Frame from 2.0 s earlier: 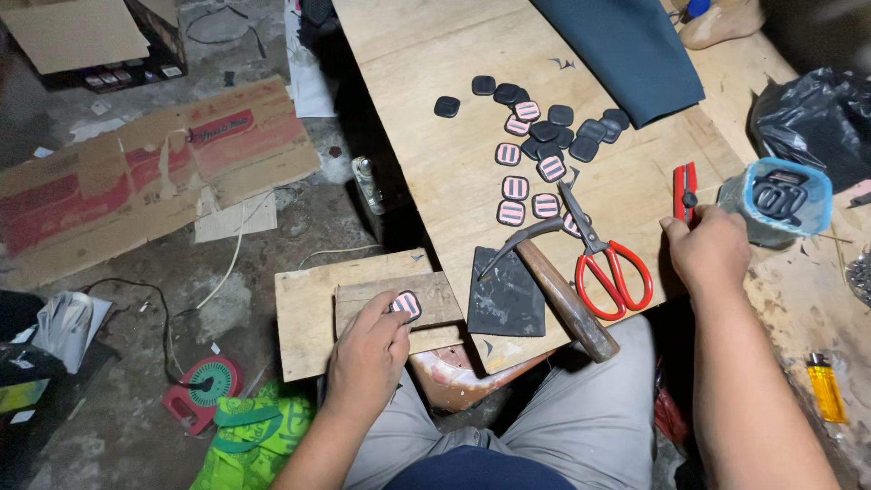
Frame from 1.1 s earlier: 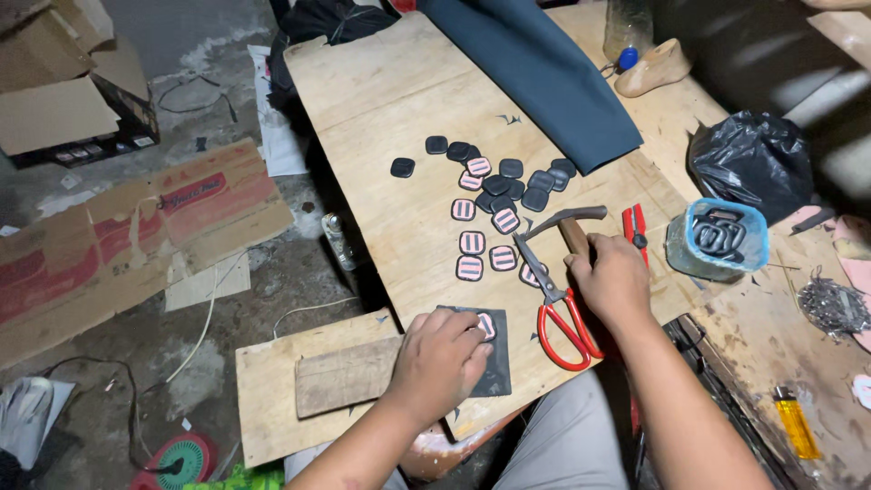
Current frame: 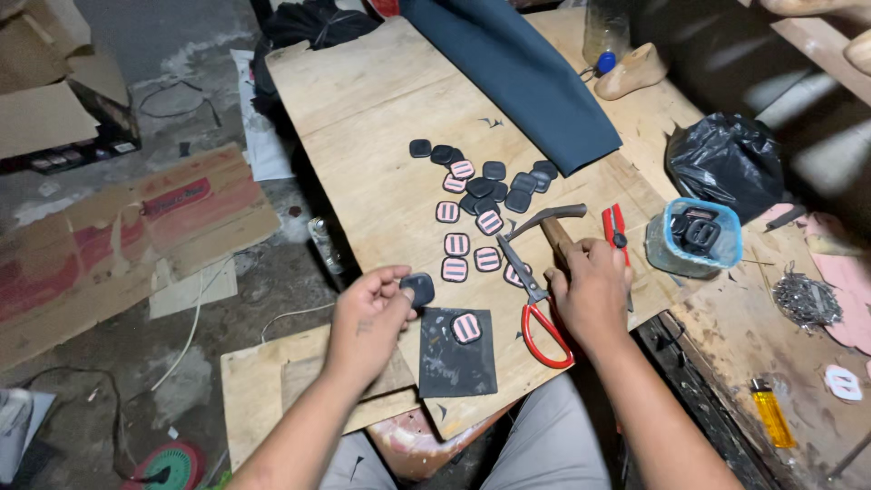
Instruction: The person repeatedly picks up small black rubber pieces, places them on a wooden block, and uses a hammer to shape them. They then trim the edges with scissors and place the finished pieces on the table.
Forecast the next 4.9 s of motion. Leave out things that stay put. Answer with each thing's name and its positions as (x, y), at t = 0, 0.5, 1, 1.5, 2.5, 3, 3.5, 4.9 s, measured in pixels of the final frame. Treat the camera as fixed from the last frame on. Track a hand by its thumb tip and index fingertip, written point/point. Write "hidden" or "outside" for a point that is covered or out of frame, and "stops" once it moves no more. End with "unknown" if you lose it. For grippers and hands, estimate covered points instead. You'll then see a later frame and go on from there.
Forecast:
hammer with wooden handle: (562, 245) (570, 265) (570, 265) (570, 265) (572, 255) (475, 460) (469, 477) (492, 445)
black rubber buckle piece with pink back: (418, 289) (435, 388) (445, 416) (440, 405) (428, 398) (415, 397) (422, 409) (425, 407)
left hand: (406, 295)/(406, 275) (427, 396)/(434, 367) (447, 436)/(453, 401) (427, 408)/(426, 392) (410, 406)/(413, 391) (412, 400)/(411, 386) (414, 426)/(418, 414) (413, 419)/(408, 406)
right hand: (552, 272)/(565, 246) (474, 398)/(466, 373) (457, 419)/(452, 400) (455, 418)/(454, 393) (565, 267)/(588, 257) (468, 464)/(456, 427) outside/(443, 447) (455, 440)/(463, 421)

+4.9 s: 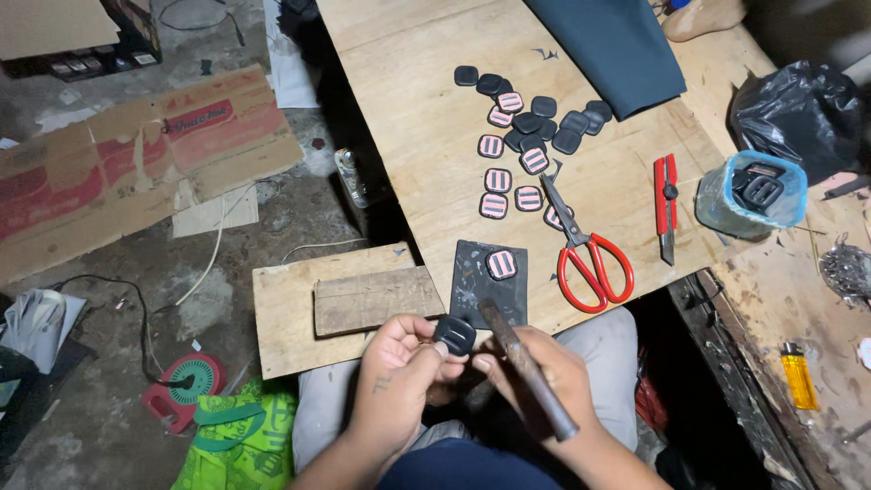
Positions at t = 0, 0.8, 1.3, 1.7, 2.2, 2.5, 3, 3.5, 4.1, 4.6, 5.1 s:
hammer with wooden handle: (528, 370) (528, 371) (510, 393) (524, 402) (519, 407) (510, 396) (449, 310) (428, 311) (431, 301) (421, 313) (420, 300)
black rubber buckle piece with pink back: (455, 335) (459, 357) (455, 338) (468, 367) (467, 365) (424, 334) (386, 300) (386, 297) (386, 294) (380, 297) (384, 303)
left hand: (441, 345)/(437, 333) (446, 360)/(447, 349) (449, 355)/(448, 352) (450, 368)/(449, 362) (450, 369)/(456, 365) (412, 341)/(413, 335) (385, 324)/(371, 285) (384, 319)/(384, 293) (390, 321)/(394, 299) (386, 319)/(373, 287) (384, 320)/(369, 286)
right hand: (484, 367)/(493, 350) (485, 373)/(494, 352) (463, 402)/(477, 384) (477, 405)/(495, 391) (469, 403)/(491, 392) (463, 398)/(490, 382) (460, 341)/(448, 305) (451, 335)/(418, 290) (451, 329)/(433, 284) (435, 335)/(419, 289) (427, 327)/(430, 309)

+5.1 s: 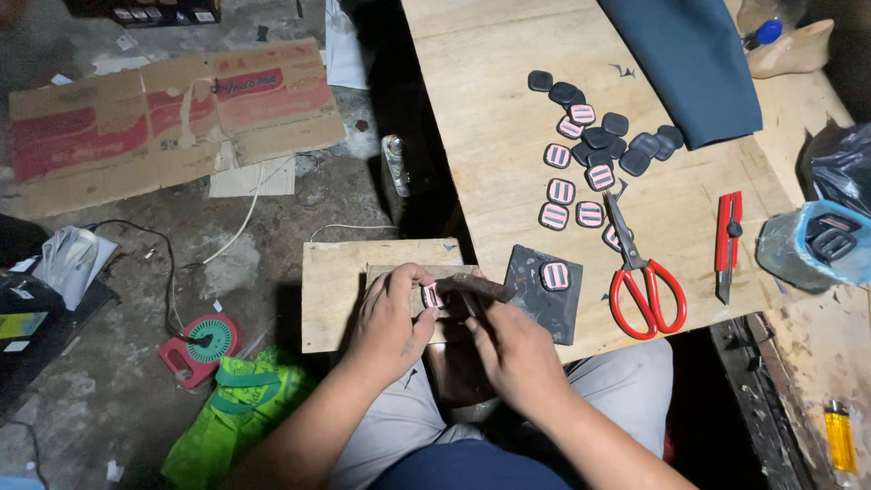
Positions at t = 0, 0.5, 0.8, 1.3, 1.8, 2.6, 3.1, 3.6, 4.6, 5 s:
hammer with wooden handle: (479, 299) (475, 295) (465, 294) (506, 304) (546, 404) (554, 397) (542, 403) (542, 408) (544, 414) (547, 405)
black rubber buckle piece with pink back: (433, 295) (434, 296) (433, 297) (439, 289) (465, 320) (495, 359) (481, 339) (497, 354) (478, 354) (481, 361)
left hand: (430, 313)/(422, 277) (432, 312)/(421, 267) (428, 314)/(412, 257) (428, 303)/(432, 280) (463, 324)/(473, 302) (477, 362)/(495, 345) (466, 341)/(477, 315) (472, 354)/(485, 343) (479, 364)/(490, 341) (471, 366)/(485, 352)
right hand: (472, 327)/(478, 309) (467, 321)/(472, 292) (456, 327)/(461, 304) (509, 337)/(511, 295) (499, 402)/(514, 384) (509, 408)/(539, 405) (513, 407)/(504, 386) (501, 409)/(522, 403) (501, 418)/(521, 411) (505, 414)/(520, 414)

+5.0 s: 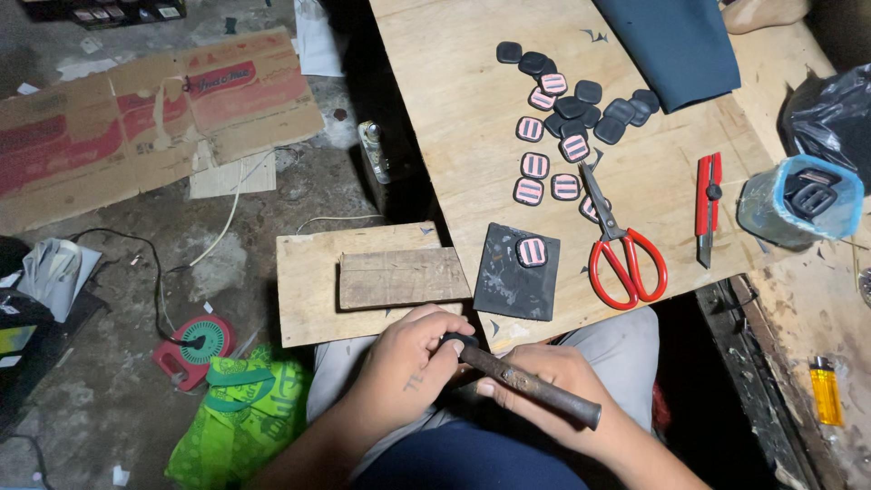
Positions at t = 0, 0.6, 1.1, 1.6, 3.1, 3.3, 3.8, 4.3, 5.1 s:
hammer with wooden handle: (528, 382) (519, 397) (516, 389) (509, 377) (462, 305) (473, 293) (458, 279) (452, 281) (524, 283)
black rubber buckle piece with pink back: (460, 343) (456, 334) (464, 340) (439, 302) (422, 278) (423, 279) hidden hidden (422, 280)
left hand: (451, 349)/(464, 334) (449, 335)/(460, 320) (443, 348)/(458, 331) (426, 312)/(430, 293) (408, 303)/(405, 272) (413, 303)/(410, 274) (414, 308)/(417, 294) (413, 308)/(414, 300) (410, 285)/(412, 280)
right hand: (486, 394)/(503, 393) (487, 398)/(487, 384) (481, 390)/(493, 378) (469, 386)/(494, 372) (450, 326)/(436, 282) (465, 320)/(455, 271) (446, 297)/(440, 252) (436, 300)/(430, 260) (523, 302)/(520, 261)

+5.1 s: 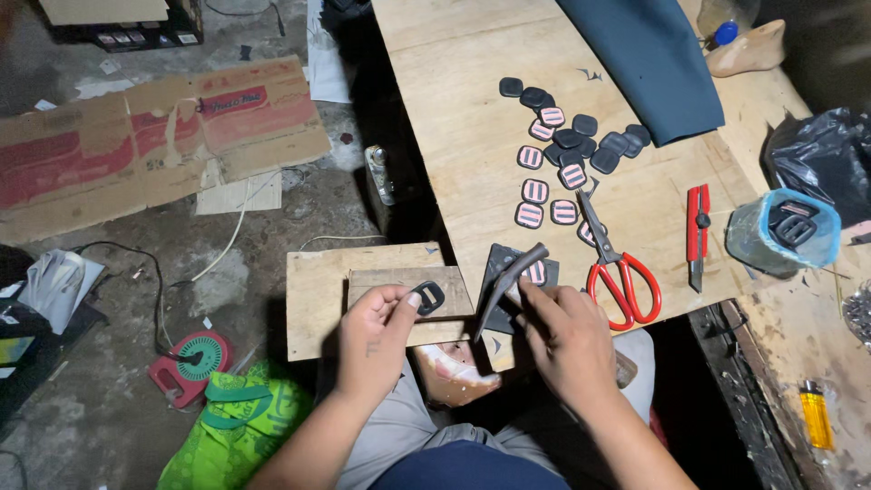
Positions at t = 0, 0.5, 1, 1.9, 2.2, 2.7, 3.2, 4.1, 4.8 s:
hammer with wooden handle: (524, 302) (538, 319) stops
black rubber buckle piece with pink back: (427, 297) (459, 317) (491, 358) (791, 226) stops
black rubber buckle piece with pink back: (533, 97) (533, 97) (533, 97) (533, 97) (533, 97) (534, 95) (538, 131) (458, 307) (479, 342)
left hand: (415, 302)/(417, 297) (444, 324)/(448, 304) (481, 354)/(483, 358) (423, 283)/(417, 263) (425, 273)/(419, 270) (431, 281)/(419, 275) (428, 282)/(419, 274) (451, 313)/(453, 291) (483, 362)/(490, 339)
right hand: (523, 320)/(522, 280) (513, 326)/(511, 303) (505, 363)/(512, 354) (546, 268)/(553, 253) (530, 200)/(536, 184) (521, 125)/(531, 98) (527, 141)/(537, 119) (605, 289)/(625, 270) (487, 352)/(485, 338)

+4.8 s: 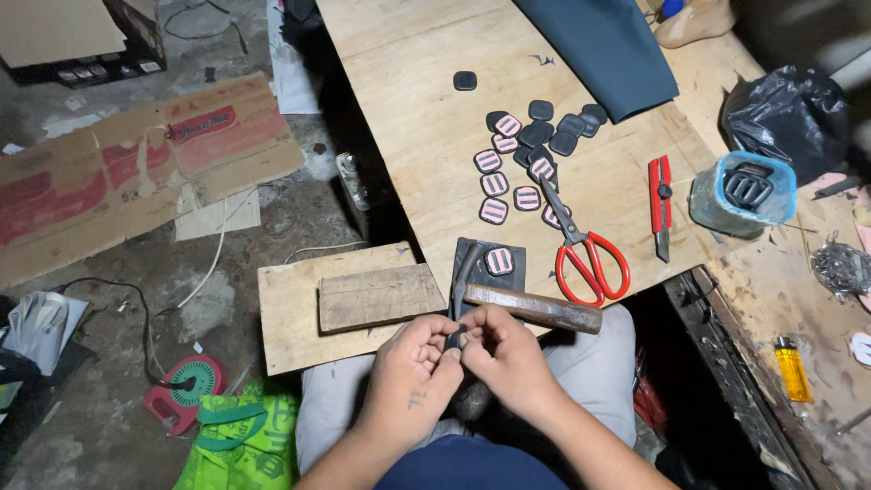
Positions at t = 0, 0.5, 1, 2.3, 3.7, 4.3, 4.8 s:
hammer with wooden handle: (520, 304) (520, 304) (498, 298) (507, 375) (498, 350) (513, 360) (493, 357)
black rubber buckle piece with pink back: (455, 336) (451, 338) (429, 306) (451, 348) (444, 303) (456, 328) (440, 326)
left hand: (458, 355)/(462, 332) (439, 339)/(437, 319) (416, 309)/(415, 296) (429, 346)/(432, 343) (431, 308)/(433, 301) (436, 327)/(432, 326) (426, 336)/(425, 332)
right hand: (464, 345)/(462, 331) (464, 359)/(466, 342) (495, 315)/(513, 293) (487, 379)/(482, 355) (471, 353)/(478, 333) (464, 361)/(489, 344) (450, 363)/(478, 348)

